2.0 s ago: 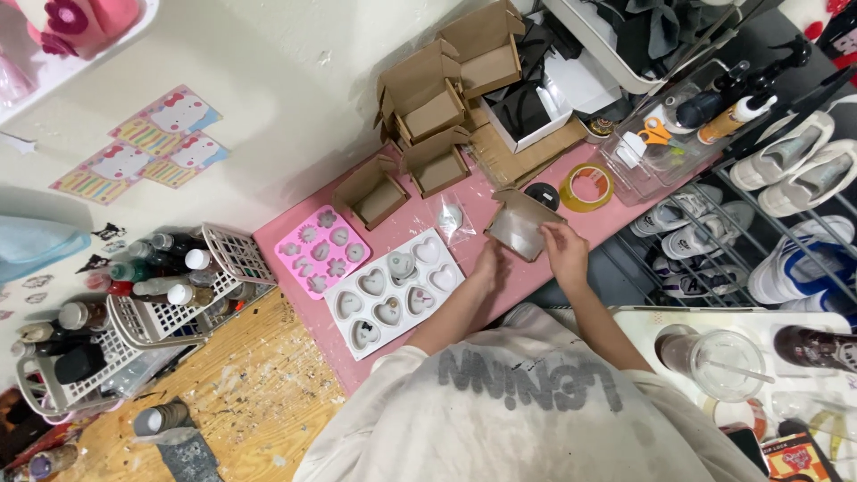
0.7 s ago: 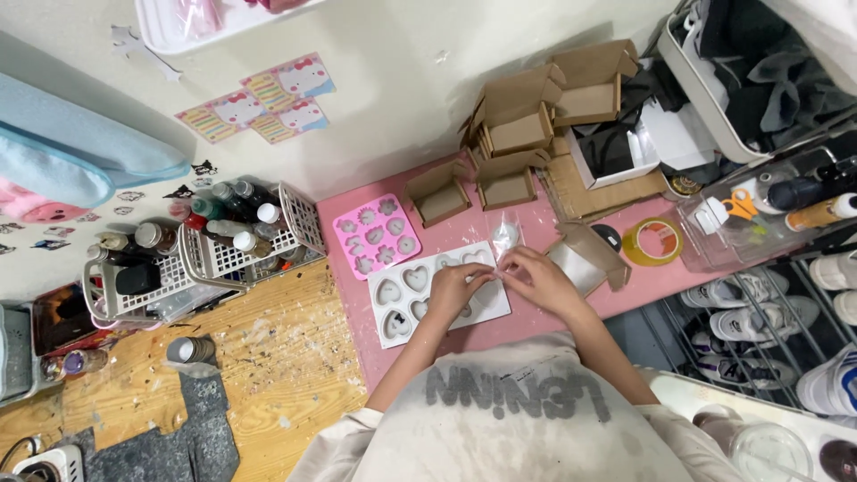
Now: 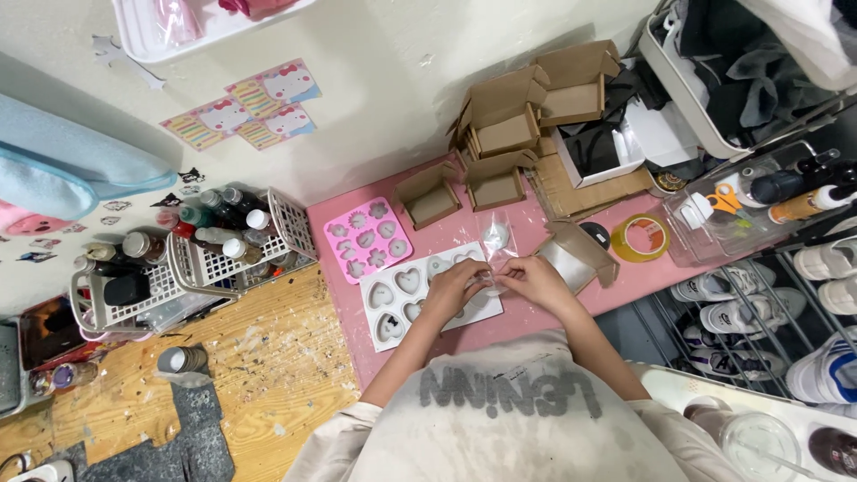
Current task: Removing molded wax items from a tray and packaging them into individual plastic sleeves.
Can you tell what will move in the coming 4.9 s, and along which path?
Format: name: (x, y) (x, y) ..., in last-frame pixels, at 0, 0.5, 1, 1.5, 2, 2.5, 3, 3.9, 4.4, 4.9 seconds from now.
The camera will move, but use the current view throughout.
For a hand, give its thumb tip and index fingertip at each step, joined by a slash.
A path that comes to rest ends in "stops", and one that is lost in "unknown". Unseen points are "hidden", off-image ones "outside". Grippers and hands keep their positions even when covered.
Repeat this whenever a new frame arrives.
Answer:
clear plastic sleeve: (491, 278) (498, 264) (497, 264) (495, 258) (498, 263) (499, 269) (467, 265) (440, 243) (501, 248) (504, 250)
pale gray wax heart: (439, 268) (439, 268) hidden hidden hidden hidden hidden (467, 254) (486, 222) (494, 231)
left hand: (489, 287)/(486, 267) (490, 276)/(487, 267) (490, 272)/(483, 265) (485, 262)/(480, 243) (488, 264)/(491, 252) (487, 274)/(494, 260) (453, 282)/(451, 272) (432, 260)/(428, 253) (484, 258)/(483, 248) (490, 266)/(487, 254)
right hand: (499, 280)/(501, 279) (509, 270)/(505, 256) (508, 268)/(511, 258) (507, 255)/(507, 249) (504, 258)/(504, 258) (497, 252)/(504, 248) (476, 239)/(477, 238) (475, 254)/(476, 246) (507, 220)/(500, 201) (512, 237)/(484, 219)

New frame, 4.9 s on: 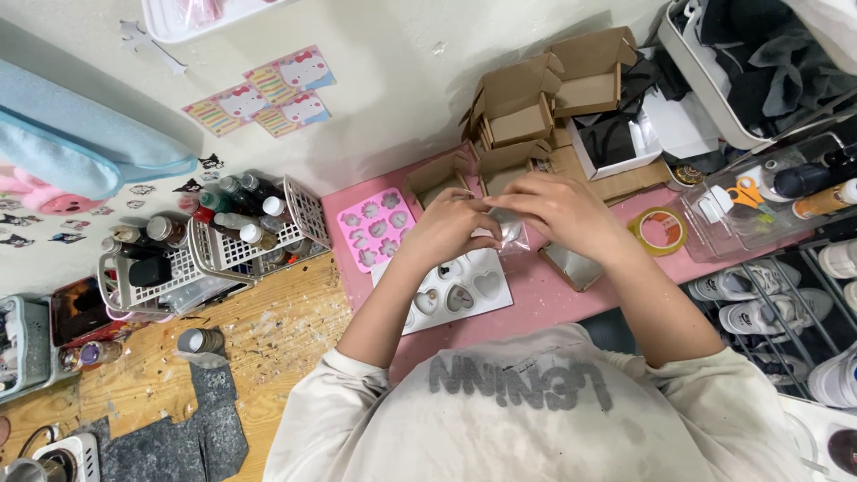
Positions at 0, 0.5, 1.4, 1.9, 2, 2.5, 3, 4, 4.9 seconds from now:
small cardboard box of plastic sleeves: (577, 264) (577, 264) (577, 264) (577, 264) (577, 264) (577, 264) (577, 264) (577, 264) (588, 247)
clear plastic sleeve: (510, 233) (510, 232) (509, 237) (510, 234) (508, 235) (509, 218) (507, 213) (514, 229) (514, 229)
pale gray wax heart: (501, 213) (499, 208) (499, 197) (506, 208) (506, 210) (510, 223) (509, 217) (517, 239) (517, 239)
left hand: (497, 250)/(494, 238) (499, 246)/(496, 233) (498, 226)/(497, 215) (498, 230)/(501, 214) (498, 230)/(502, 213) (489, 214)/(484, 184) (488, 218)/(486, 211) (403, 289)/(384, 274) (554, 280)/(555, 268)
right hand: (518, 219)/(490, 201) (513, 209)/(499, 194) (522, 205)/(512, 190) (515, 214)/(509, 203) (513, 219)/(507, 208) (527, 199)/(525, 193) (530, 227)/(522, 224) (523, 243)/(526, 241) (571, 272)/(574, 260)

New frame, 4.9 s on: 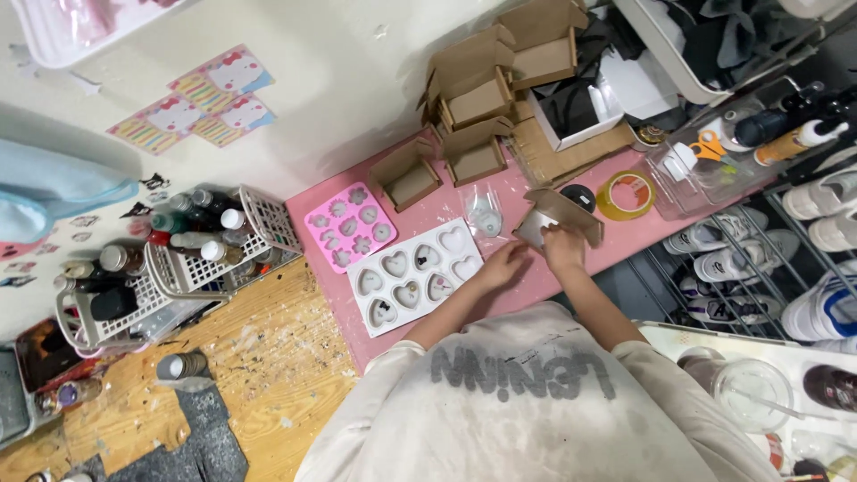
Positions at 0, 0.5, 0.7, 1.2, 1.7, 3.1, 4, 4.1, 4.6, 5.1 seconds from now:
white silicone heart mold tray: (415, 276) (415, 276) (415, 276) (415, 276) (415, 276) (408, 270) (409, 269) (408, 268) (408, 265) (397, 276)
clear plastic sleeve: hidden (549, 222) (546, 220) (523, 234) (465, 262) (435, 281) (435, 281) (435, 279) (434, 267) (442, 246)
wax heart with pink flower: (439, 287) (439, 287) (439, 287) (439, 287) (439, 287) (439, 287) (437, 277) (437, 276) (436, 270) (452, 247)
left hand: (528, 257)/(528, 245) (519, 222)/(538, 231) (511, 223)/(537, 234) (517, 239)/(506, 212) (465, 269)/(464, 259) (434, 295)/(431, 274) (439, 286)/(428, 275) (432, 290)/(427, 268) (433, 269)/(420, 261) (434, 241)/(423, 246)
right hand: (545, 246)/(546, 233) (533, 240)/(528, 226) (533, 243)/(528, 228) (546, 231)/(547, 223) (480, 247)/(478, 242) (451, 273)/(456, 267) (458, 267)/(460, 263) (457, 265)/(459, 260) (456, 272)/(458, 272) (467, 261)/(463, 259)

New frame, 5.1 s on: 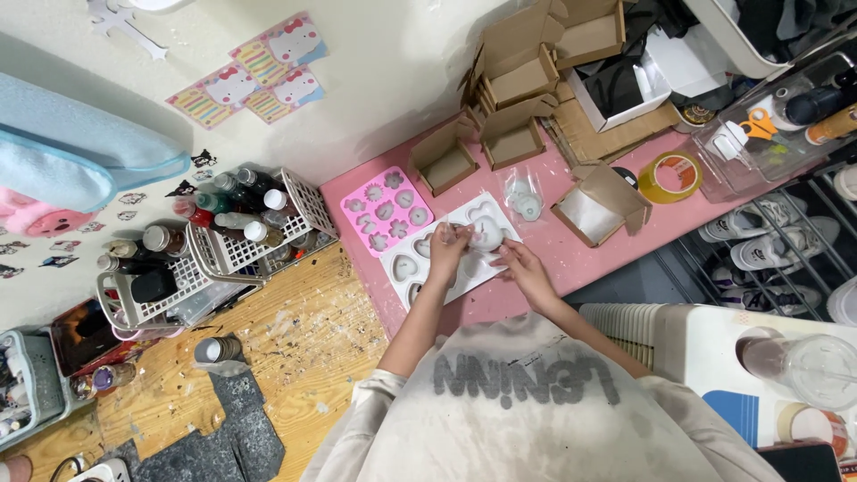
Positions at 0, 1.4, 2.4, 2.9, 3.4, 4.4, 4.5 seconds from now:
clear plastic sleeve: (479, 234) (514, 206) (513, 205) (462, 194) (495, 194) (523, 218) (526, 225)
wax heart with pink flower: (487, 236) (519, 221) (520, 218) (499, 242) hidden hidden hidden
left hand: (472, 228)/(460, 234) (489, 217)/(509, 223) (490, 219)/(505, 219) (470, 209)/(428, 174) (492, 198)/(477, 168) (511, 227)/(520, 196) (510, 218)/(513, 204)
right hand: (507, 249)/(501, 247) (535, 217)/(537, 196) (537, 217)/(529, 216) (502, 250)/(506, 235) (526, 213)/(518, 182) (525, 211)/(522, 203) (522, 215)/(522, 207)

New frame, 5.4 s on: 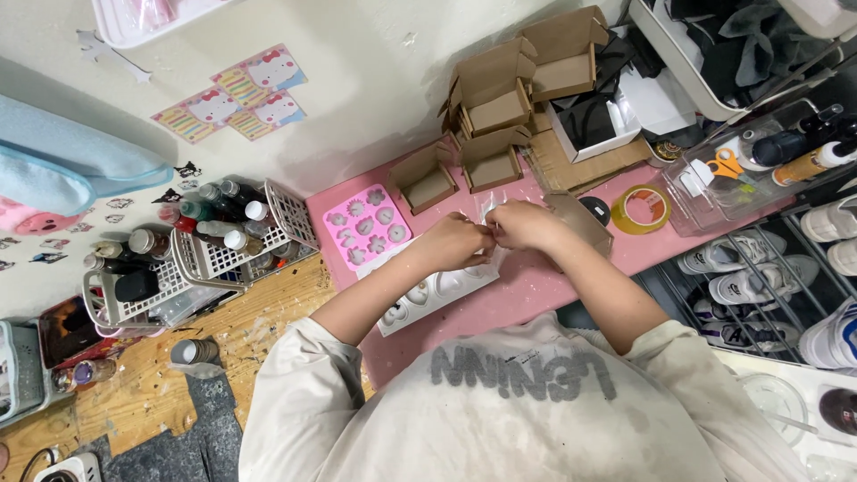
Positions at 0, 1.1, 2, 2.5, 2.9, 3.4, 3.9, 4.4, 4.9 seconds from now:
clear plastic sleeve: (493, 245) (462, 215) (501, 212) (499, 218) (513, 216) (515, 218) (519, 215) (516, 218) (505, 224)
wax heart with pink flower: hidden (491, 245) (515, 174) (507, 190) (514, 199) (513, 202) (521, 202) (519, 207) (499, 231)
left hand: (482, 260)/(479, 252) (454, 219)/(446, 210) (494, 217)/(493, 217) (490, 223)/(491, 219) (495, 225)/(500, 222) (498, 228)/(502, 226) (502, 230)/(505, 226) (503, 226)/(501, 219) (506, 212)/(500, 203)
right hand: (498, 236)/(495, 231) (484, 252)/(487, 247) (544, 175)/(546, 163) (530, 194)/(531, 181) (541, 208)/(525, 187) (532, 209)/(509, 189) (523, 194)/(524, 181) (521, 201)/(509, 182) (512, 222)/(508, 198)

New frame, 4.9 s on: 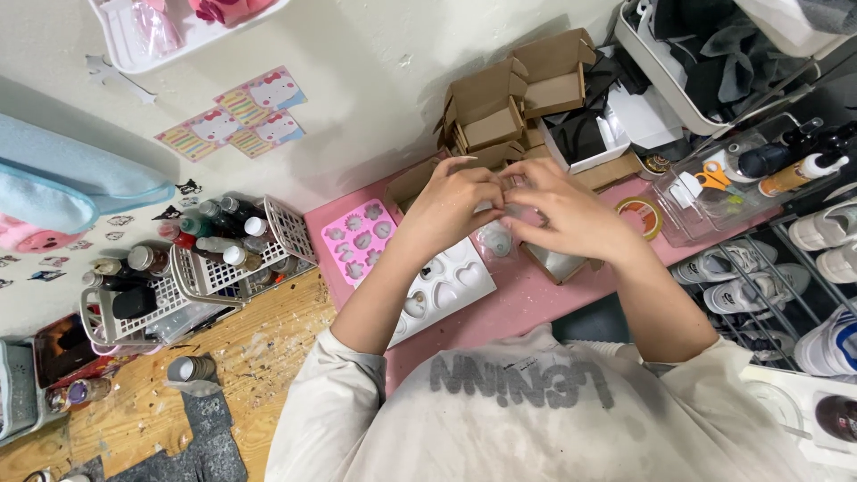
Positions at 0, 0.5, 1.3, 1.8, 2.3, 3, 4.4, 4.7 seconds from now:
clear plastic sleeve: (501, 230) (504, 203) (517, 262) (506, 243) stops
wax heart with pink flower: (495, 237) (505, 209) (521, 263) (510, 248) stops
left hand: (501, 220)/(495, 211) (502, 186)/(495, 175) (488, 274)/(491, 266) (443, 287)/(445, 277) (429, 280)/(422, 260) (438, 277)/(418, 252) stops
right hand: (508, 229)/(503, 206) (530, 217)/(525, 204) (531, 273)/(530, 269) (525, 271)/(533, 253) (464, 258)/(476, 238) (428, 254)/(431, 241) (438, 258)/(440, 245) (436, 257)/(436, 248)

